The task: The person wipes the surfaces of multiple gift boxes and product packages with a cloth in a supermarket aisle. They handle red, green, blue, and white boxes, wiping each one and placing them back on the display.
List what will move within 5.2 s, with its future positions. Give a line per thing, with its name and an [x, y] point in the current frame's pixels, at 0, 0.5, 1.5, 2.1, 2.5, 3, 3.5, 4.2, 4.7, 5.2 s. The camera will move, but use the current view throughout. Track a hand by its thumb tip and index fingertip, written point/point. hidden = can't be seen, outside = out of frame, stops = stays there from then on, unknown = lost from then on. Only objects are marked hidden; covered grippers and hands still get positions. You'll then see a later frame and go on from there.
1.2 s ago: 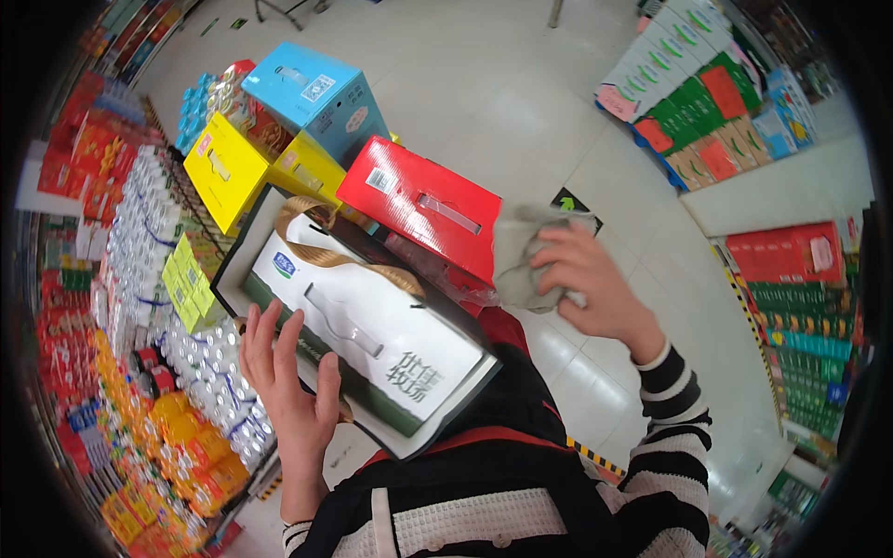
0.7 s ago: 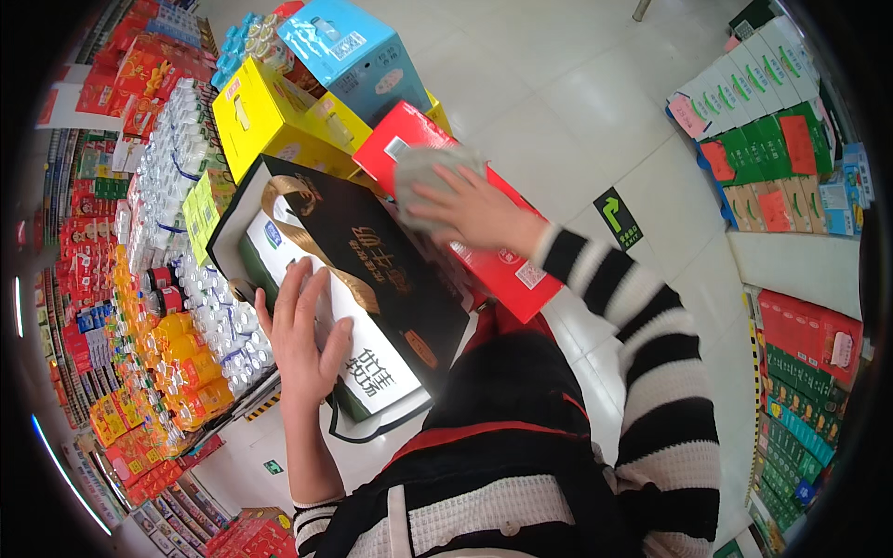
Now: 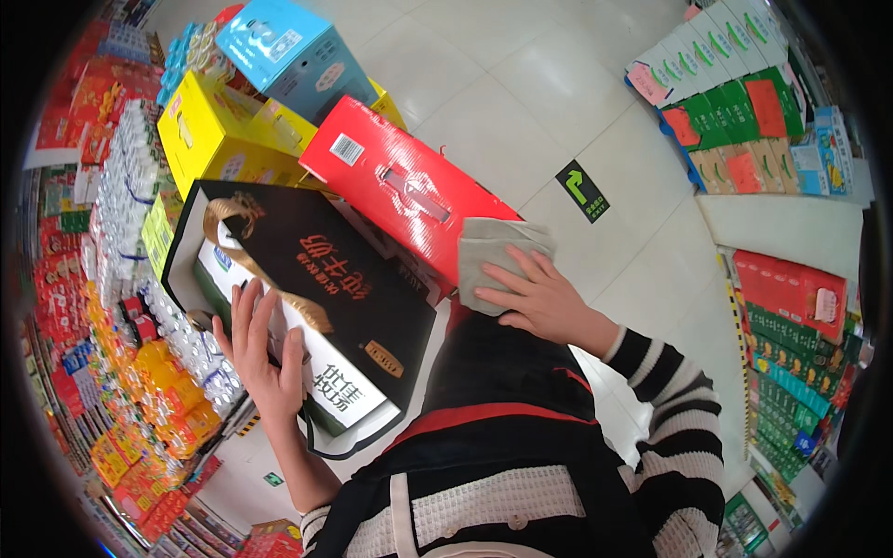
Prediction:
grey cleaning cloth: [500, 259] [389, 165] [463, 200] [476, 242] [492, 235] [500, 218] [424, 195] [412, 192] [484, 227] [344, 81]
left hand: [292, 333]/[272, 297] [425, 312]/[390, 272] [400, 195]/[346, 197] unknown
right hand: [503, 324]/[479, 292] [408, 195]/[395, 189] [462, 224]/[444, 207] [471, 249]/[467, 241] [496, 228]/[490, 231] [501, 217]/[501, 214] [421, 199]/[421, 194] [411, 199]/[405, 194] [487, 224]/[480, 219] [354, 97]/[341, 78]

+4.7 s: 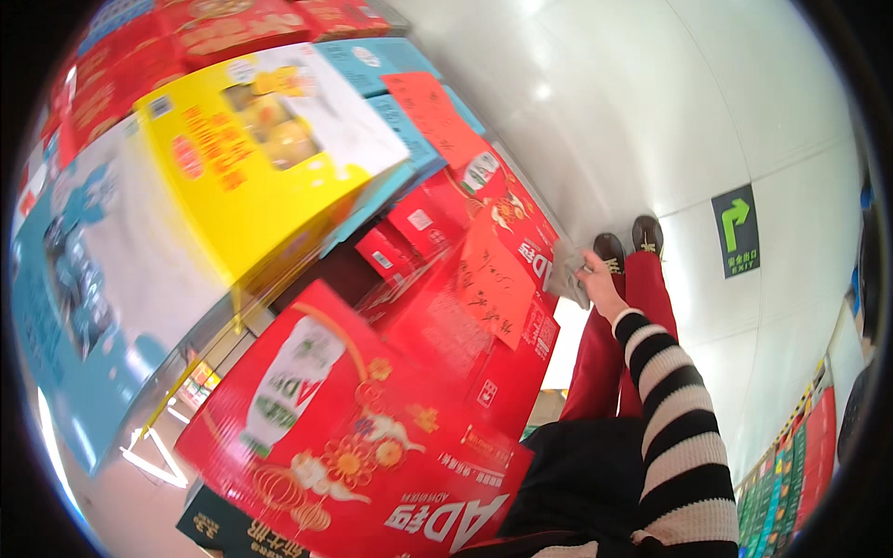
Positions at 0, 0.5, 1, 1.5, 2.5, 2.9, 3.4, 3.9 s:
grey cleaning cloth: [567, 272] [184, 196] [144, 287] [48, 243] [147, 117] [153, 138] [126, 84] [210, 55]
right hand: [572, 269]/[566, 252] [212, 237]/[177, 191] [151, 325]/[148, 263] [59, 295]/[45, 243] [157, 147]/[153, 108] [169, 171]/[156, 126] [124, 106]/[123, 80] [193, 61]/[209, 43]

